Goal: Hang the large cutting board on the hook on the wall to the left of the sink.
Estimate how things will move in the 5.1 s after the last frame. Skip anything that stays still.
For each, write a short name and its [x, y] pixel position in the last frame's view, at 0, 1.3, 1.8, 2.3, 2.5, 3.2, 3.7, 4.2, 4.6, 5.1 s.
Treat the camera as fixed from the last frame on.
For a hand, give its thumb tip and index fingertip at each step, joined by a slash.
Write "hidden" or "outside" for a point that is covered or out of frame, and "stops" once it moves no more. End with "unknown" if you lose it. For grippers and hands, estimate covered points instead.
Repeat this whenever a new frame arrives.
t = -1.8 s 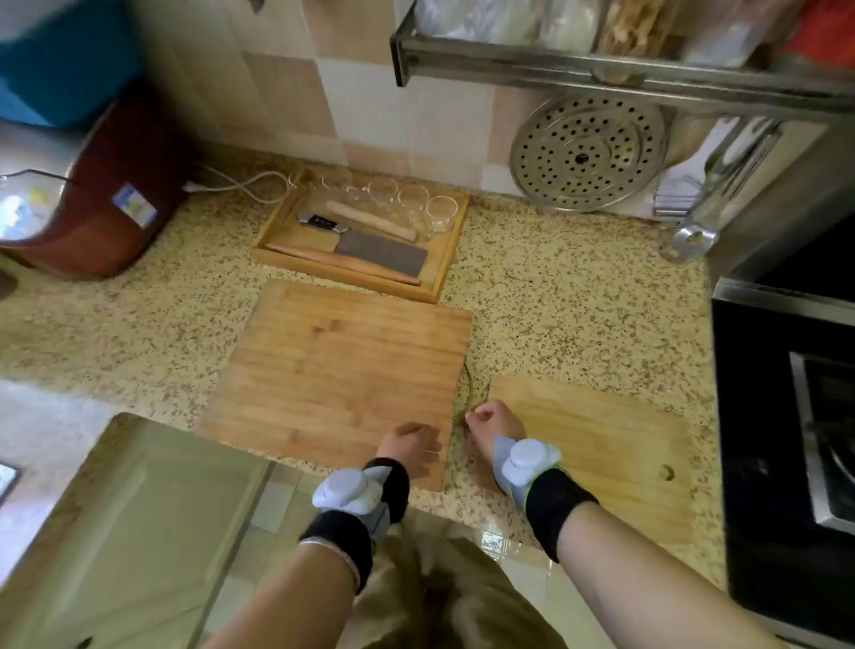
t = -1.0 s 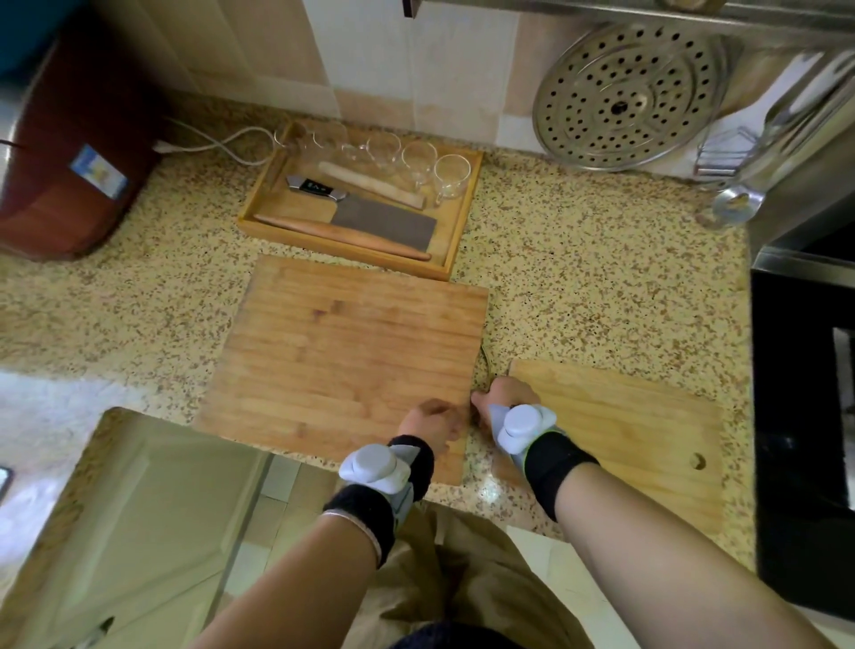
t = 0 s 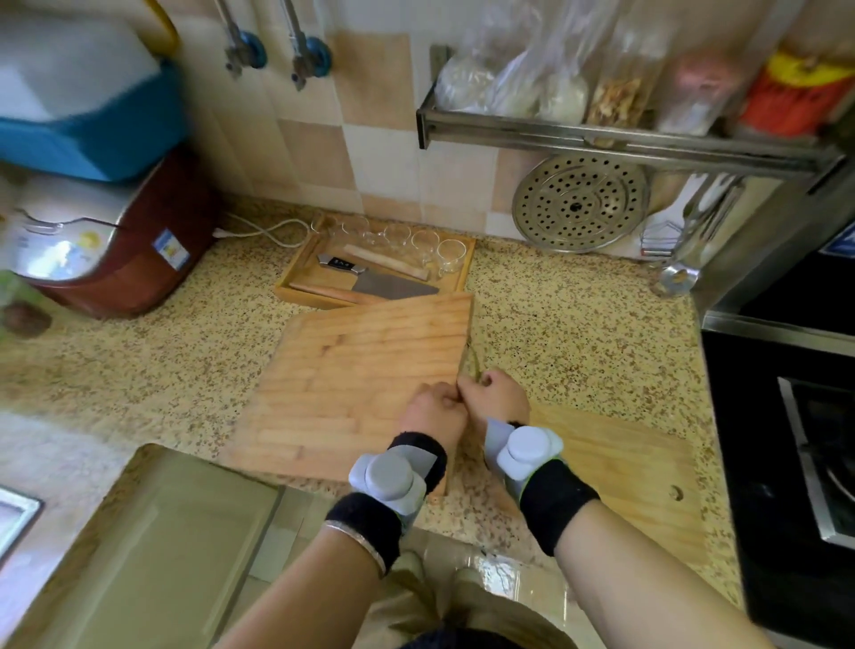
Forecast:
large wooden cutting board with metal handle: [358, 391] [150, 332] [132, 334] [147, 332] [132, 344] outside outside outside hidden hidden
left hand: [451, 404]/[465, 402] [29, 274]/[43, 275] [38, 356]/[27, 358] [108, 389]/[115, 385] [92, 400]/[98, 396] outside outside unknown
right hand: [464, 380]/[483, 394] [17, 190]/[51, 228] outside outside/[3, 191] outside outside unknown

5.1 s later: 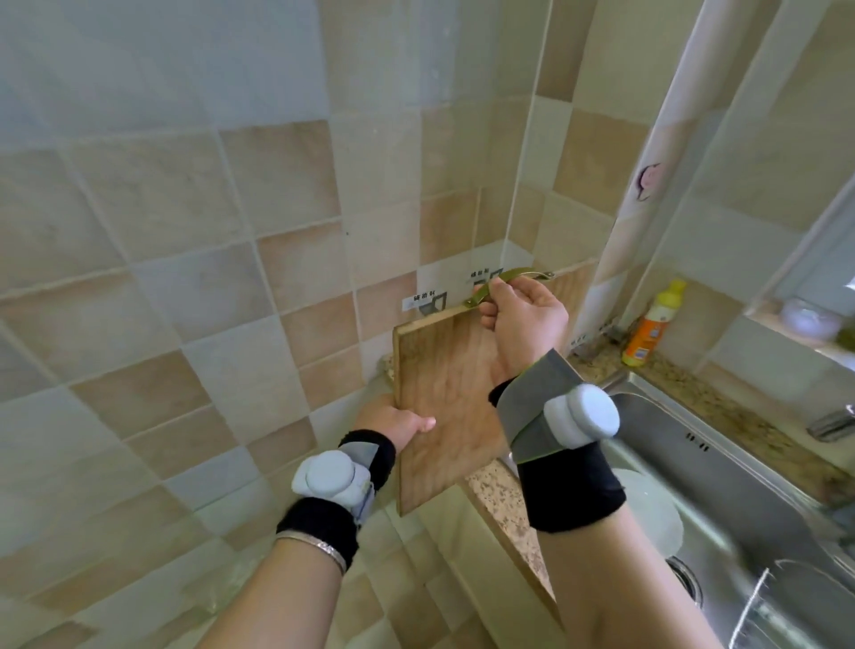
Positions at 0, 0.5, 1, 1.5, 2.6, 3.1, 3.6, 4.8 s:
large wooden cutting board with metal handle: [476, 388] [430, 327] [410, 301] [421, 292] [439, 306] [436, 275] [446, 208] [460, 170]
left hand: [438, 418]/[415, 412] [408, 364]/[393, 361] [394, 343]/[385, 342] [397, 335]/[383, 334] [395, 336]/[379, 338] [387, 302]/[371, 298] [396, 227]/[378, 216] [411, 195]/[393, 181]
right hand: [499, 280]/[506, 276] [456, 244]/[463, 240] [436, 235]/[444, 234] [441, 228]/[439, 233] [505, 290]/[504, 294] [514, 261]/[509, 264] [539, 192]/[534, 195] [533, 163]/[527, 167]

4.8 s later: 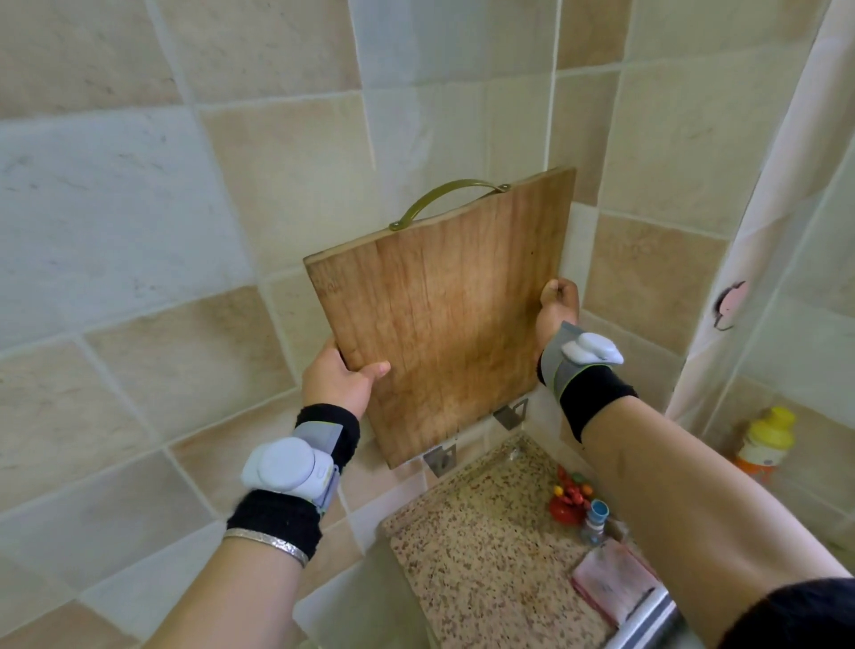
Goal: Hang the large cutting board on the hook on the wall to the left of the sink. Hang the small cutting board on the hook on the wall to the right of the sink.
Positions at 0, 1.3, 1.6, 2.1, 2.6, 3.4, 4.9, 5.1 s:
large wooden cutting board with metal handle: [452, 321] [454, 342] [447, 343] [445, 343] [442, 349] [420, 347] hidden hidden
left hand: [387, 358]/[361, 343] [400, 371]/[378, 376] [385, 380]/[372, 407] [382, 383]/[370, 411] [386, 398]/[373, 424] [447, 575]/[436, 617] unknown
right hand: [554, 282]/[547, 283] [542, 309]/[539, 314] [525, 323]/[543, 319] [513, 323]/[537, 313] [510, 338]/[535, 330] [541, 599]/[530, 607] unknown

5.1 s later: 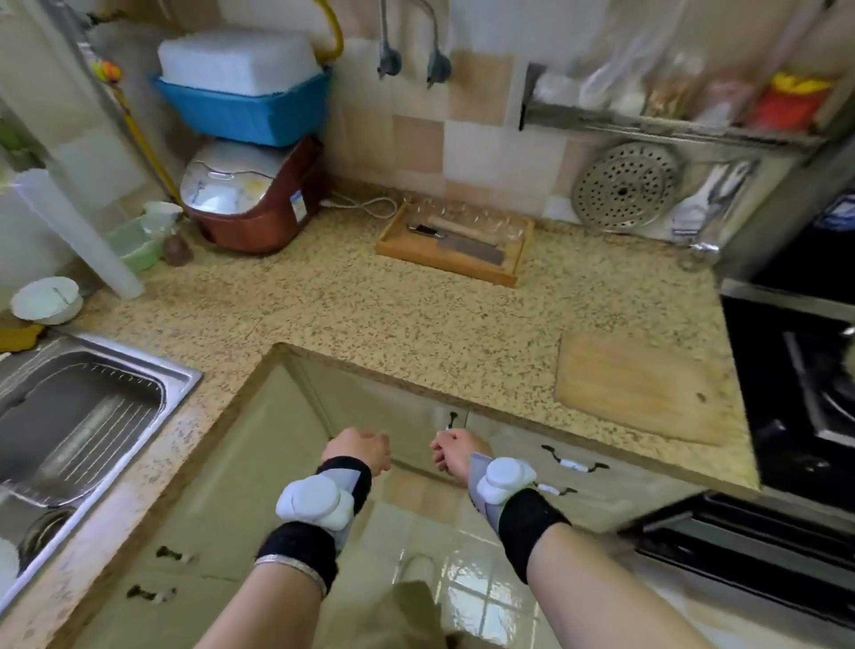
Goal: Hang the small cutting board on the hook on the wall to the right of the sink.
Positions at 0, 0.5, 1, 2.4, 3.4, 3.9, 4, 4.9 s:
small wooden cutting board with hole: [641, 388] [641, 388] [641, 388] [631, 389] [638, 303] [579, 280] [569, 285] [508, 293]
left hand: [383, 443]/[393, 457] [497, 362]/[497, 382] [583, 351]/[579, 371] [645, 393]/[628, 378] [663, 303]/[630, 294] [580, 317]/[568, 302] [566, 304]/[549, 298] [485, 291]/[472, 287]
right hand: [437, 439]/[431, 454] [543, 399]/[534, 403] [618, 388]/[614, 391] [699, 400]/[710, 401] [659, 269]/[664, 263] [588, 231]/[607, 236] [580, 228]/[602, 234] [540, 251]/[544, 244]

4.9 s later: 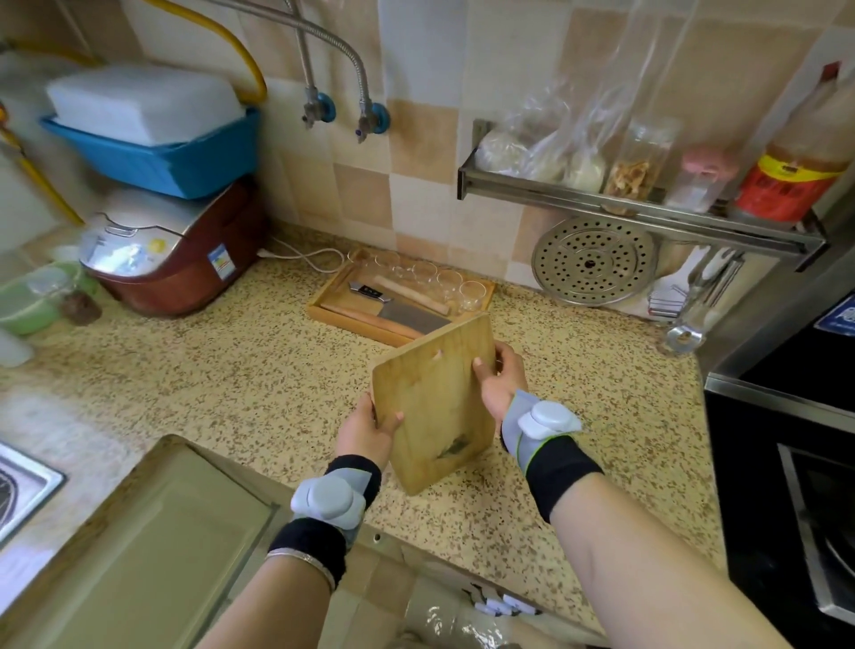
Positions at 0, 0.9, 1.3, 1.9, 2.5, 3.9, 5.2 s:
small wooden cutting board with hole: [436, 404] [190, 542] outside outside outside hidden hidden
left hand: [399, 409]/[387, 399] [114, 579]/[89, 581] outside outside outside unknown
right hand: [477, 356]/[486, 343] [219, 448]/[221, 435] [57, 595]/[58, 577] outside outside unknown

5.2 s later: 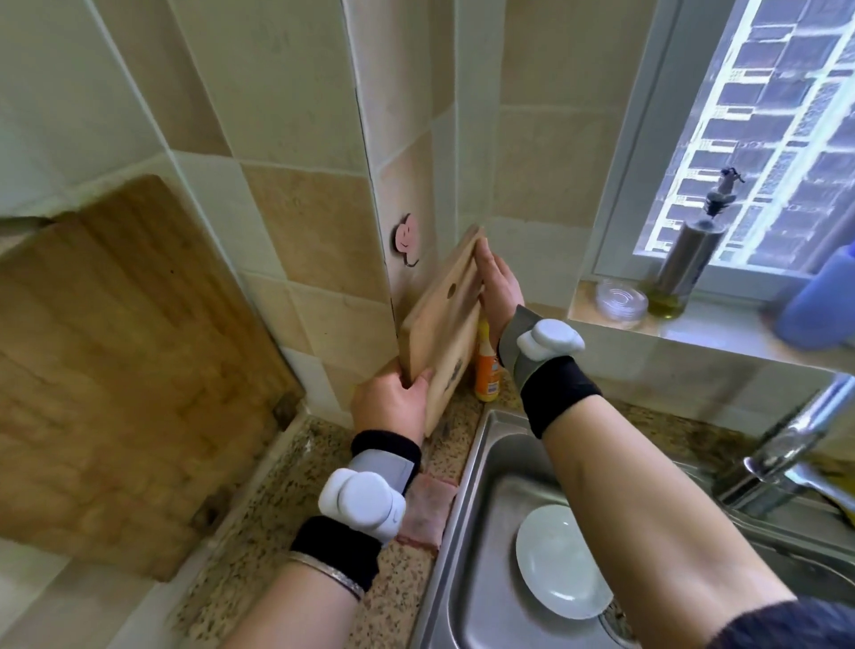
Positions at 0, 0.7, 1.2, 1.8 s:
left hand: [428, 362]/[411, 392] [441, 376]/[430, 398] [445, 357]/[433, 378] [427, 363]/[409, 393]
right hand: [472, 238]/[464, 251] [459, 273]/[452, 287] [461, 267]/[458, 274] [444, 299]/[457, 303]

